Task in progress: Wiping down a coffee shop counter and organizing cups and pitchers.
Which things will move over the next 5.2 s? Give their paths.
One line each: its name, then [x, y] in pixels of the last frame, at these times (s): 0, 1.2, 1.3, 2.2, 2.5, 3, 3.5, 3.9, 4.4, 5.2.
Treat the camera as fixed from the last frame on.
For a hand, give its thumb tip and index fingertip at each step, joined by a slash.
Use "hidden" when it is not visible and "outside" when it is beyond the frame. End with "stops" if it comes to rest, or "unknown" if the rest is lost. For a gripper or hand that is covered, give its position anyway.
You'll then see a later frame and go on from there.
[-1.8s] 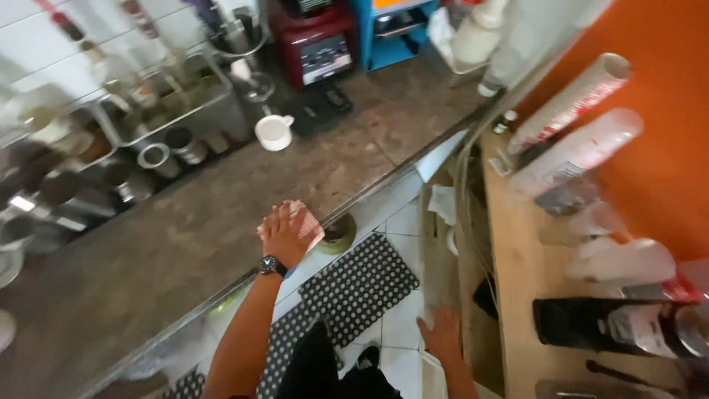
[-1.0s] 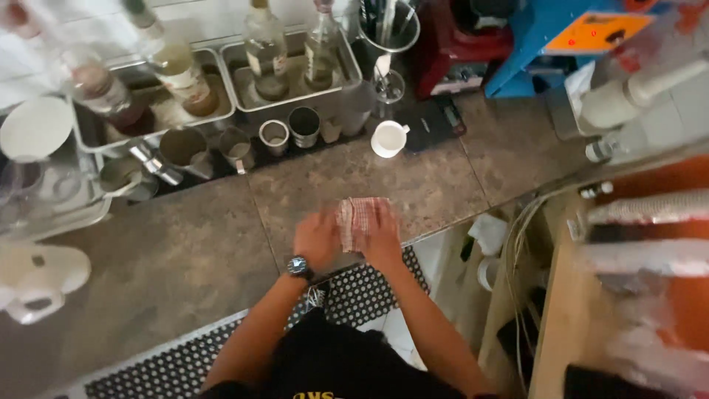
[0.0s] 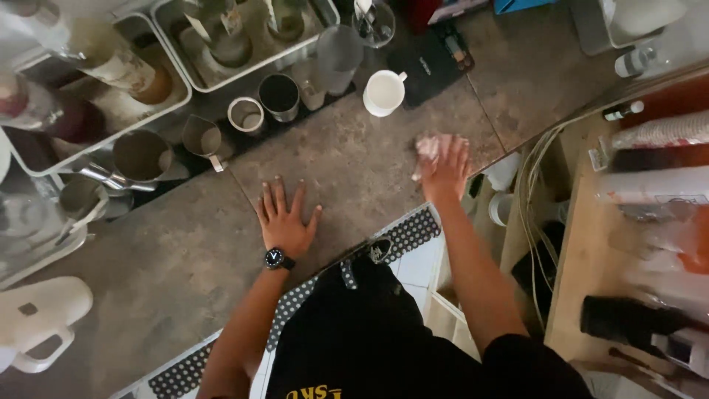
red and white checkered cloth: [441, 158] [469, 132] stops
white mug: [383, 92] [383, 92] [383, 92] [383, 92] [389, 101] [397, 88] [394, 93] [395, 89] [397, 89] [385, 73]
left hand: [321, 210]/[303, 185] [328, 202]/[316, 180] [330, 194]/[314, 176] [363, 85]/[360, 17] [365, 86]/[358, 13] [333, 107]/[313, 51] [334, 104]/[313, 56] [305, 122]/[290, 71] [310, 122]/[289, 64] [265, 126]/[251, 94]
right hand: [426, 162]/[438, 140] [413, 75]/[443, 31] [396, 58]/[424, 2] [399, 62]/[422, 5] [394, 121]/[399, 67] [400, 113]/[425, 56] [391, 118]/[411, 63] [392, 117]/[416, 65] [392, 114]/[418, 63] [399, 117]/[432, 60]

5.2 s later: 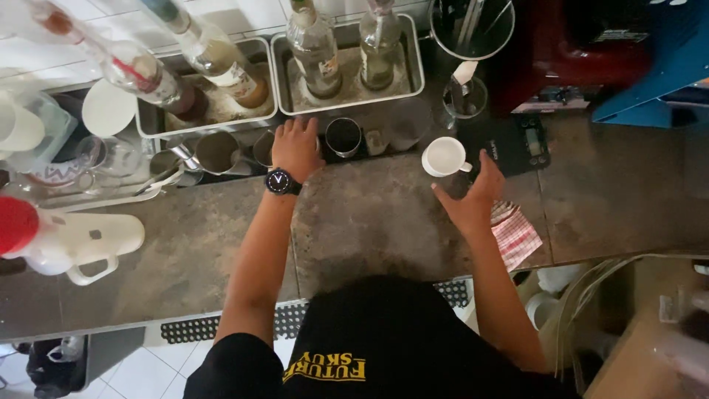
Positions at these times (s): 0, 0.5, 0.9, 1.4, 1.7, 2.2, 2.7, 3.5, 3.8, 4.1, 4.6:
steel jigger: [184, 156] [184, 156] [184, 156] [184, 156] [187, 158] [192, 160] [178, 161] [177, 163] [151, 165] stops
large steel pitcher: [219, 153] [219, 153] [219, 153] [248, 153] [233, 154] [257, 143] stops
small steel pitcher with handle: [264, 150] [276, 151] [284, 152] [293, 154] [286, 148] [296, 143] stops
left hand: [314, 151]/[312, 122] [271, 154]/[267, 128] [283, 151]/[270, 123] [245, 173]/[234, 131] [232, 171]/[202, 127] [198, 171]/[189, 136] [184, 172]/[181, 141] [192, 173]/[181, 139] [174, 197]/[138, 149] [174, 186]/[163, 154] [177, 195]/[161, 155]
right hand: [434, 190]/[482, 152] [368, 205]/[382, 186] [277, 188]/[284, 173] [272, 180]/[278, 181] [256, 187]/[273, 181] [235, 190]/[249, 169] [248, 191]/[261, 173] [254, 194]/[270, 174] [262, 195]/[283, 176] [265, 196]/[285, 177] [276, 201]/[297, 184]

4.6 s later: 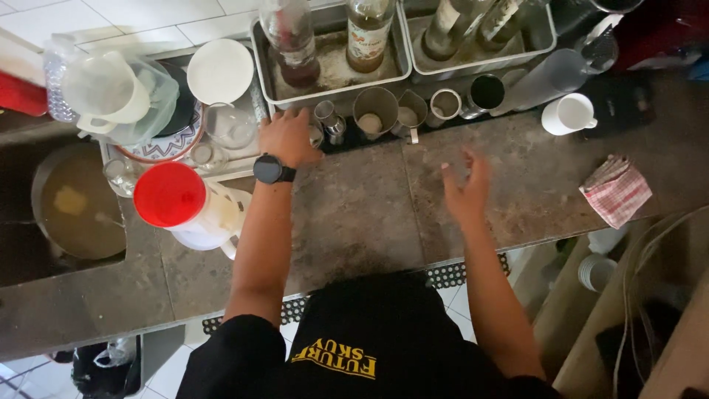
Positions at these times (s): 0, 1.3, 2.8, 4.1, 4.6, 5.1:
red and white checkered cloth: [615, 191] [615, 191] [615, 191] [615, 191] [601, 214] [544, 209]
left hand: [323, 158]/[304, 116] [303, 22]/outside outside outside [518, 109]/[534, 100] [471, 230]/[464, 217]
right hand: [444, 165]/[464, 149] [421, 37]/[439, 11] outside outside [602, 186]/[625, 192] [535, 216]/[563, 203]

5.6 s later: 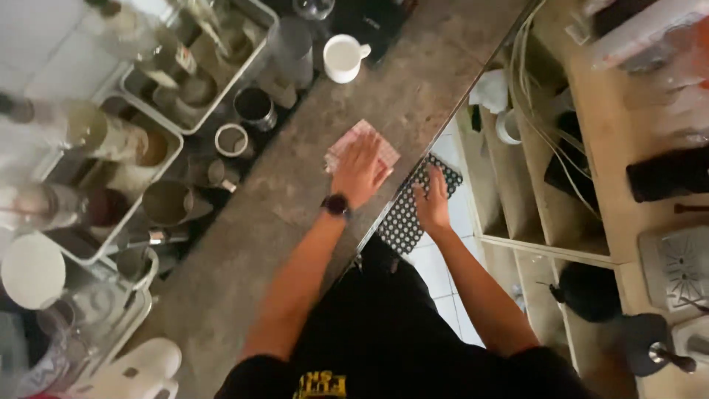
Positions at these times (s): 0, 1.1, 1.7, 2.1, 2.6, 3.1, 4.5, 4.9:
red and white checkered cloth: [361, 153] [345, 135] [350, 140] [415, 97] [475, 19] [462, 30] [412, 81] [412, 81]
left hand: [386, 170]/[375, 142] [372, 145]/[354, 116] [368, 137]/[348, 118] [399, 96]/[385, 80] [384, 110]/[355, 93] [388, 107]/[361, 87] [380, 108]/[356, 90] [381, 111]/[357, 93]
right hand: [418, 186]/[427, 164] [393, 150]/[394, 124] [397, 139]/[392, 117] [408, 122]/[414, 87] [452, 33]/outside [437, 47]/[453, 14] [389, 57]/[353, 1] [384, 64]/[347, 18]

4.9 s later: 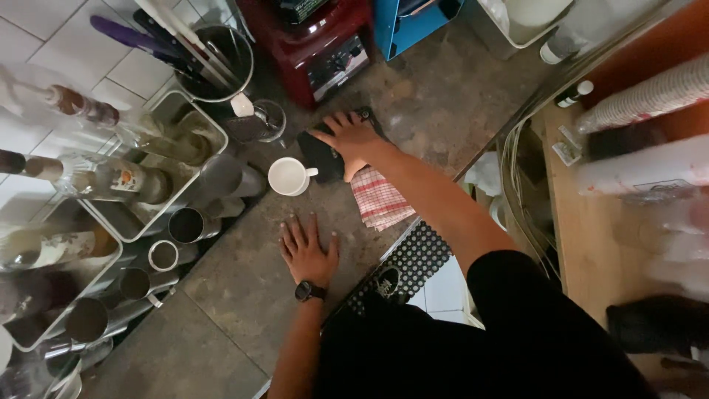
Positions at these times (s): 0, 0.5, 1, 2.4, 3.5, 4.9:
red and white checkered cloth: [381, 198] [381, 198] [381, 198] [381, 203] [361, 131] [371, 184]
black digital scale: [339, 144] [389, 120] [467, 73] [461, 70] stops
right hand: [348, 183]/[313, 132] [382, 155]/[378, 88] [435, 84]/[481, 31] [368, 217]/[367, 186] [346, 142]/[342, 114] [363, 192]/[373, 164]

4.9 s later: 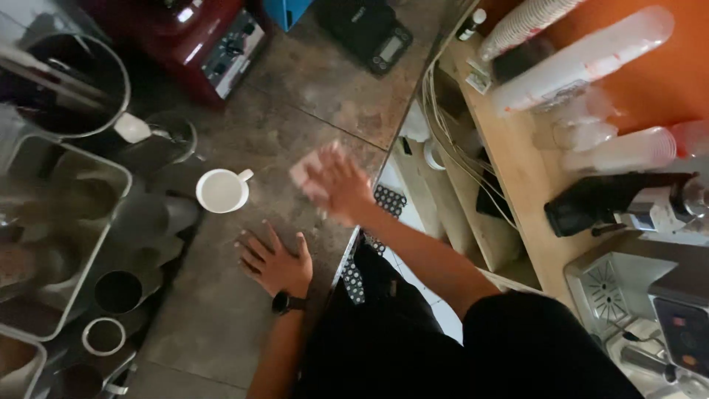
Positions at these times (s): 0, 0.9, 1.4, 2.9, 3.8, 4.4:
red and white checkered cloth: [323, 175] [383, 160] [389, 133] [403, 125] [337, 141] [333, 188]
left hand: [301, 233]/[265, 222] [305, 232]/[270, 217] [306, 233]/[270, 220] [307, 219]/[270, 205] [311, 226]/[273, 213] [263, 196]/[214, 179]
right hand: [320, 185]/[320, 155] [374, 174]/[366, 147] [378, 146]/[372, 129] [391, 128]/[410, 112] [325, 171]/[313, 143] [333, 217]/[319, 192]

